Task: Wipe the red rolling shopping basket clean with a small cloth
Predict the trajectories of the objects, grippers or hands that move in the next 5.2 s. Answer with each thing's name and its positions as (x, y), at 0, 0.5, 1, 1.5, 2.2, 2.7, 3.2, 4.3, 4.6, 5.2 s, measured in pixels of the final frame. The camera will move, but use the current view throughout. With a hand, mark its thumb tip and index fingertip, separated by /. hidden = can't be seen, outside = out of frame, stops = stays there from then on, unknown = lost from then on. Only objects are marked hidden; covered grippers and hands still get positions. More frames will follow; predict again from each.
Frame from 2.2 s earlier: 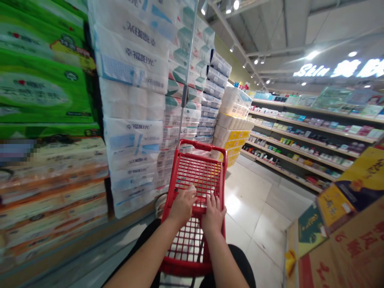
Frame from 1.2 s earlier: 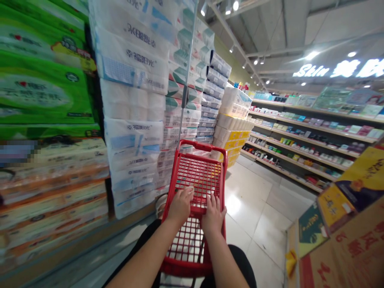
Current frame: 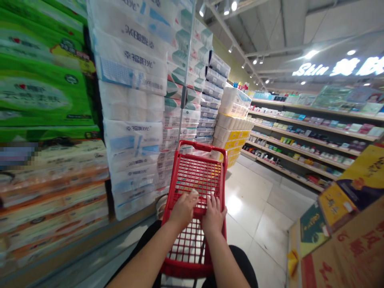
red rolling shopping basket: (195, 206) (195, 204) (195, 206) (194, 205) (197, 207) (195, 207) (195, 202) (199, 207) (201, 215) (212, 213)
small whitish cloth: (194, 194) (189, 191) (194, 194) (194, 194) (196, 198) (190, 193) (198, 197) (228, 200) (233, 210) (238, 218)
left hand: (189, 203)/(198, 198) (188, 202)/(196, 196) (189, 206)/(200, 201) (190, 205)/(200, 200) (192, 206)/(201, 203) (188, 203)/(197, 197) (194, 203)/(202, 195) (237, 270)/(227, 260) outside/(226, 280) (216, 271)/(212, 265)
right hand: (210, 213)/(207, 197) (210, 213)/(207, 197) (210, 214)/(207, 197) (209, 214)/(207, 197) (210, 215)/(207, 198) (209, 214)/(207, 197) (206, 214)/(206, 195) (229, 208)/(227, 194) (233, 217)/(233, 206) (237, 221)/(237, 215)

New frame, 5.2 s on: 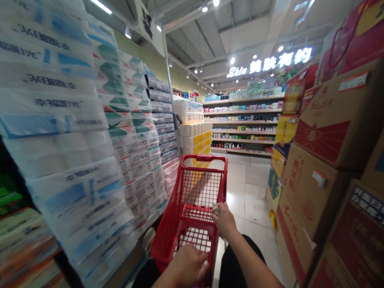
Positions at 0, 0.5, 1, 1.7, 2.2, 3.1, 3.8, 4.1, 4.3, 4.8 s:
red rolling shopping basket: (193, 218) (199, 206) (201, 207) (200, 205) (201, 203) (203, 203) (208, 203) stops
small whitish cloth: (216, 210) (205, 217) (214, 208) (204, 217) (209, 215) (198, 226) (194, 231) (193, 233) (192, 230) (188, 235)
left hand: (208, 265)/(206, 263) (200, 227)/(200, 219) (177, 223)/(179, 222) (172, 220)/(175, 219) (172, 214)/(174, 216) (177, 215)/(177, 218) (179, 216)/(182, 218) (179, 217)/(180, 221) stops
right hand: (215, 213)/(215, 208) (210, 224)/(203, 213) (221, 213)/(213, 205) (208, 221)/(201, 216) (213, 221)/(205, 215) (201, 230)/(193, 230) (196, 235)/(190, 236) (196, 236)/(189, 238) (193, 236)/(186, 234) (191, 238)/(184, 236)

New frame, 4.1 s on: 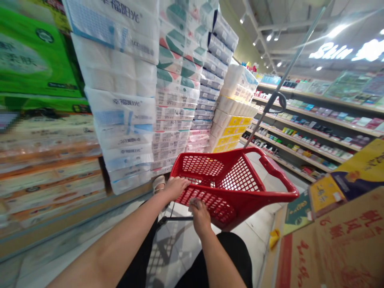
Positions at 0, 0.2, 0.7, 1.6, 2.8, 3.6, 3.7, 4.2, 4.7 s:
red rolling shopping basket: (222, 188) (222, 188) (222, 189) (222, 188) (218, 187) (214, 186) stops
small whitish cloth: (194, 204) (194, 201) (189, 203) (191, 205) (202, 204) (204, 204) (205, 203) (199, 209) (207, 203)
left hand: (188, 184)/(187, 187) (188, 185)/(187, 188) (189, 185)/(187, 188) (188, 185)/(188, 188) (185, 181)/(183, 185) (180, 177)/(178, 183) (178, 177)/(177, 182) (195, 181)/(194, 184) (194, 181)/(193, 183)
right hand: (196, 208)/(189, 205) (193, 207)/(189, 201) (191, 207)/(186, 202) (192, 209)/(187, 208) (203, 209)/(197, 202) (204, 209)/(198, 202) (204, 209)/(201, 200) (201, 212)/(196, 205) (204, 210)/(202, 202)

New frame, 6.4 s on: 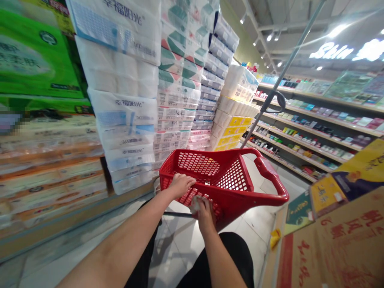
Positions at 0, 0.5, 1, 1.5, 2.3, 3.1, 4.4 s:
small whitish cloth: (196, 204) (189, 203) (188, 204) (186, 205) (191, 204) (202, 210) (203, 212)
left hand: (195, 182)/(195, 184) (183, 179)/(182, 182) (186, 183)/(184, 186) (188, 185)/(186, 188) (191, 185)/(189, 187) (186, 180)/(182, 185) (185, 178)/(183, 182)
right hand: (199, 209)/(195, 199) (195, 206)/(191, 197) (194, 208)/(188, 199) (194, 210)/(188, 200) (194, 206)/(190, 199) (202, 209)/(199, 207) (208, 212)/(204, 206)

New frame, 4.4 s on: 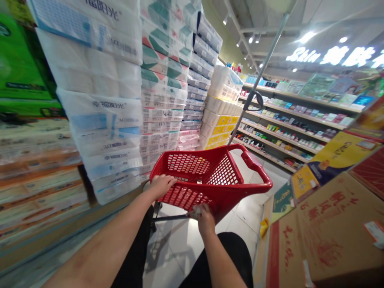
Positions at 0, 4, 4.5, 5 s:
red rolling shopping basket: (202, 182) (208, 185) (210, 185) (211, 186)
small whitish cloth: (196, 212) (180, 206) (182, 204) (183, 203)
left hand: (176, 180)/(174, 185) (181, 187)/(180, 189) (182, 189)/(183, 189) (184, 187)/(183, 190)
right hand: (200, 212)/(197, 206) (184, 211)/(177, 202) stops

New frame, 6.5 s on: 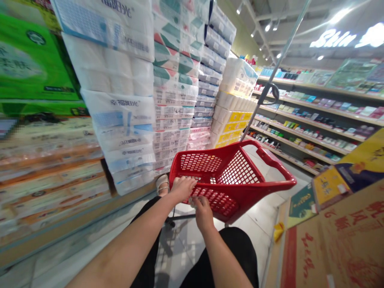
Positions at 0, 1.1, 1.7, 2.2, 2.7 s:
small whitish cloth: (194, 201) (199, 200) (202, 201) (204, 198) (202, 201)
right hand: (199, 205)/(193, 198) (204, 207)/(199, 194) (206, 205)/(203, 196) stops

